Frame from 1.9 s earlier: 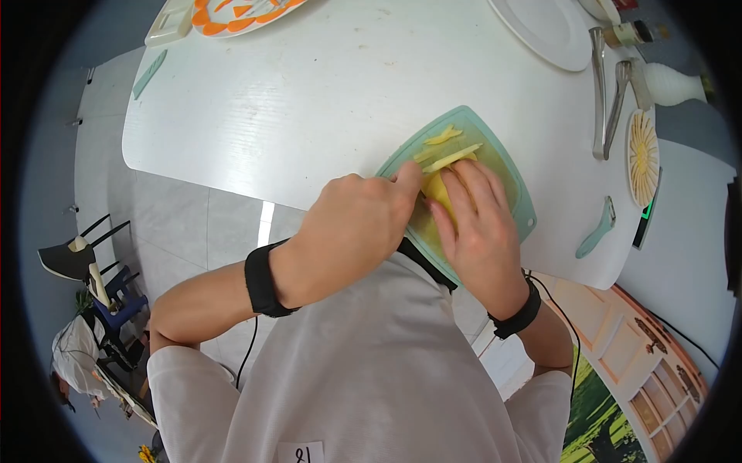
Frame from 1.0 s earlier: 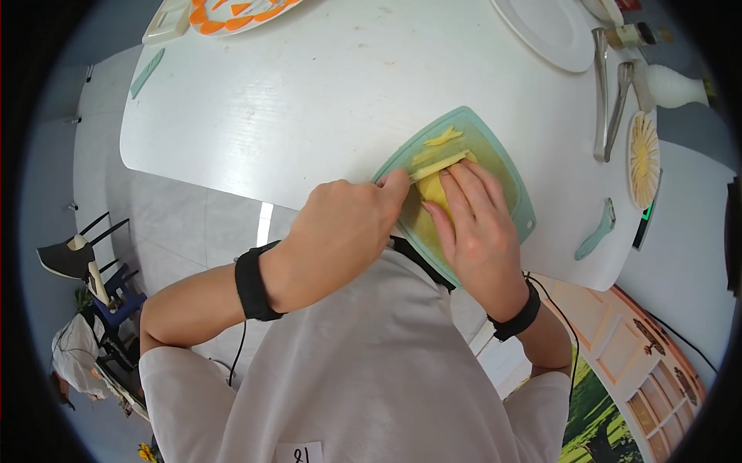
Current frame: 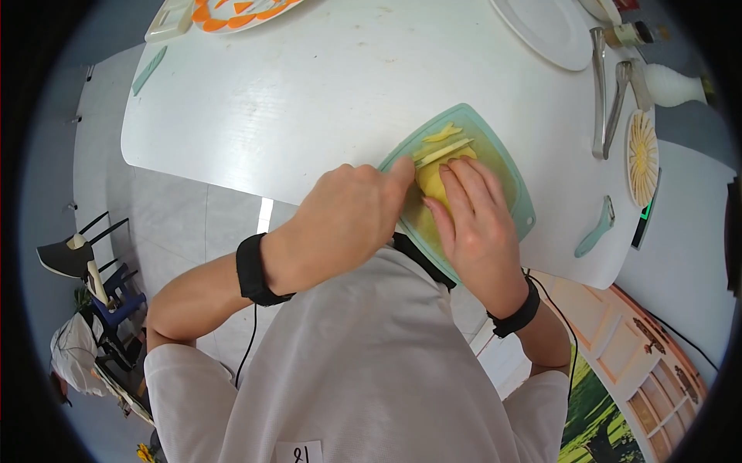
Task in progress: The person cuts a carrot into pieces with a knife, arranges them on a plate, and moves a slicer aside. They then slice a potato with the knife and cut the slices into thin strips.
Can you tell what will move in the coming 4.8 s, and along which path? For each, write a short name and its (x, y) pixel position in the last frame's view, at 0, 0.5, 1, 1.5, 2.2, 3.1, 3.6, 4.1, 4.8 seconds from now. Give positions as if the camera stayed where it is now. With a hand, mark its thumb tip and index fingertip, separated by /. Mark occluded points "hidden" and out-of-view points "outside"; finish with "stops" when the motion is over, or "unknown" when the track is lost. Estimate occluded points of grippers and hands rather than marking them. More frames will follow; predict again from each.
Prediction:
knife with mint-green handle: (432, 157) (432, 159) (445, 154) (399, 168) (436, 166) (447, 160) (422, 167) (425, 149) (431, 169)
left hand: (381, 198)/(382, 184) (374, 201)/(379, 186) (386, 193)/(395, 178) (334, 214)/(347, 199) (376, 206)/(381, 194) (389, 200)/(399, 184) (367, 204)/(374, 190) (389, 181)/(374, 185) (370, 207)/(376, 196)

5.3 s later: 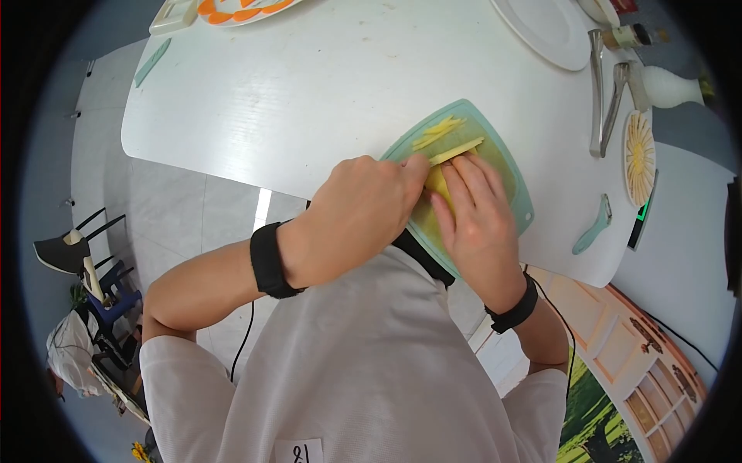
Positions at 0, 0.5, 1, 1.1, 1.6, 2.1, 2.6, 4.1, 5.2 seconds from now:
knife with mint-green handle: (445, 156) (439, 152) (434, 153) (432, 156) (425, 161) (436, 160) (435, 164) (436, 157) (439, 164)
left hand: (385, 195)/(396, 176) (387, 183)/(389, 173) (393, 182)/(379, 182) (390, 183)/(379, 181) (378, 195)/(372, 189) (381, 197)/(383, 186) (377, 201)/(384, 190) (391, 187)/(381, 185) (400, 199)/(380, 199)

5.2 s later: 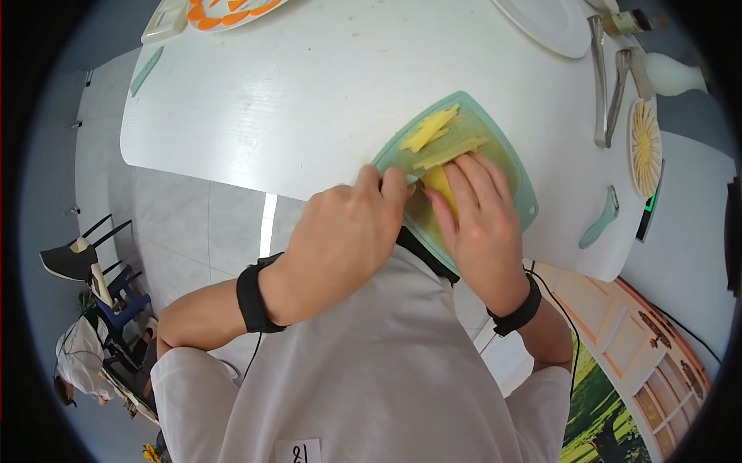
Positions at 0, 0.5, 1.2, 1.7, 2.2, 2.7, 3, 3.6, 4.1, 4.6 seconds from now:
knife with mint-green handle: (436, 160) (427, 166) (426, 164) (419, 158) (438, 157) (394, 168) (414, 166) (429, 169) stops
left hand: (396, 197)/(376, 198) (379, 206)/(365, 207) (371, 201)/(368, 193) (376, 189)/(364, 188) (379, 196)/(380, 187) (351, 205)/(338, 206) (357, 206)/(354, 204) (378, 210)/(365, 211) (383, 201)/(374, 198) (374, 207)/(367, 204)

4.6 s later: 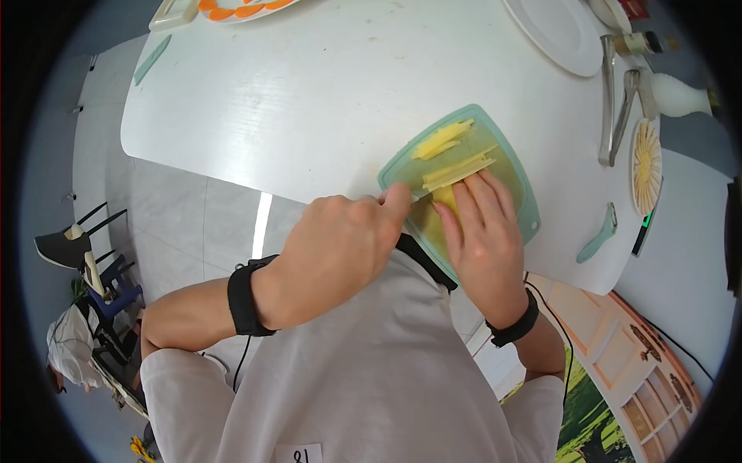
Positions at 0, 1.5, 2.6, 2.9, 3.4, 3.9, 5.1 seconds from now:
knife with mint-green handle: (441, 181) (432, 167) (424, 189) (428, 191) (434, 176) (426, 203) (429, 206)
thin potato strips: hidden (507, 139) (499, 144) (504, 150) (518, 122) (445, 141) (449, 142)
left hand: (383, 216)/(376, 213) (393, 202)/(375, 201) (359, 217)/(364, 211) (373, 217)/(366, 215) (381, 207)/(367, 209) (374, 229)/(355, 235) (378, 233)/(356, 237)
right hand: (445, 206)/(459, 178) (445, 206)/(461, 176) (520, 151)/(510, 127) (524, 152)/(526, 147) (530, 140)/(528, 134) (481, 147)/(460, 131) (468, 152)/(454, 137)

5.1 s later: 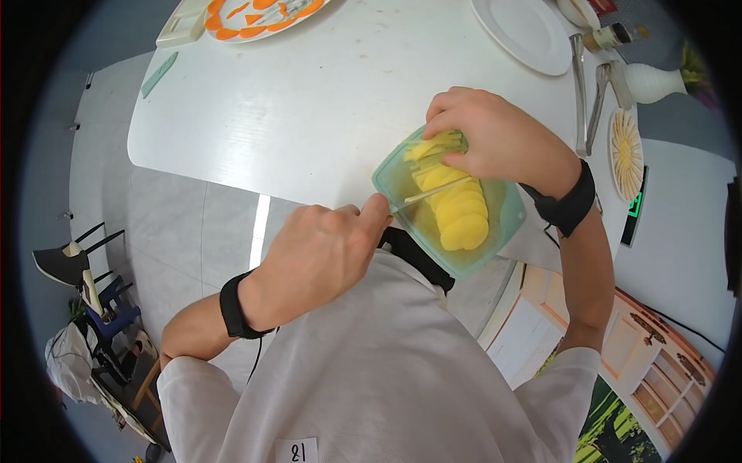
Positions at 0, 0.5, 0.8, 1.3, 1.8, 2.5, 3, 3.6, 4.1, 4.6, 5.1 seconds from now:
knife with mint-green handle: (419, 197) (408, 191) (410, 182) (407, 173) (412, 181) (399, 188) (429, 166) (436, 174) (436, 174) (431, 173) (424, 173)
left hand: (375, 224)/(356, 227) (366, 221)/(348, 224) (364, 213)/(354, 215) (351, 213)/(353, 209) (359, 218)/(359, 213) (353, 224)/(348, 224) (399, 195)/(385, 194) (396, 205)/(383, 204) (395, 204)/(385, 203) (386, 205)/(380, 200) (383, 203)/(377, 198)
right hand: (450, 150)/(436, 137) (446, 150)/(439, 141) (482, 135)/(473, 126) (445, 204)/(450, 189) (436, 205)/(440, 183) (438, 207)/(440, 183) (438, 207)/(443, 181) stops

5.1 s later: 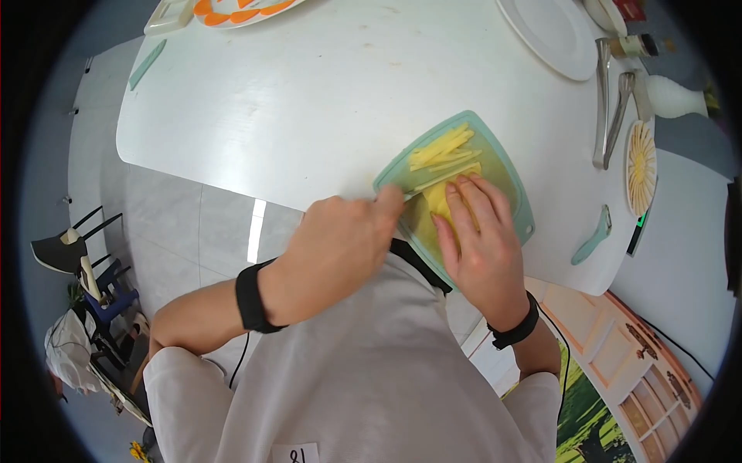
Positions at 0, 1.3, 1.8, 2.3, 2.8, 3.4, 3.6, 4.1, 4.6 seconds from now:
knife with mint-green handle: (431, 183) (437, 189) (439, 182) (401, 195) (439, 187) (457, 179) (433, 184) (409, 188) (442, 187)
left hand: (385, 213)/(379, 209) (379, 225)/(378, 218) (387, 222)/(381, 214) (354, 227)/(347, 226) (385, 227)/(380, 225) (398, 215)/(403, 202) (379, 223)/(383, 210) (359, 222)/(352, 219) (394, 221)/(381, 218)

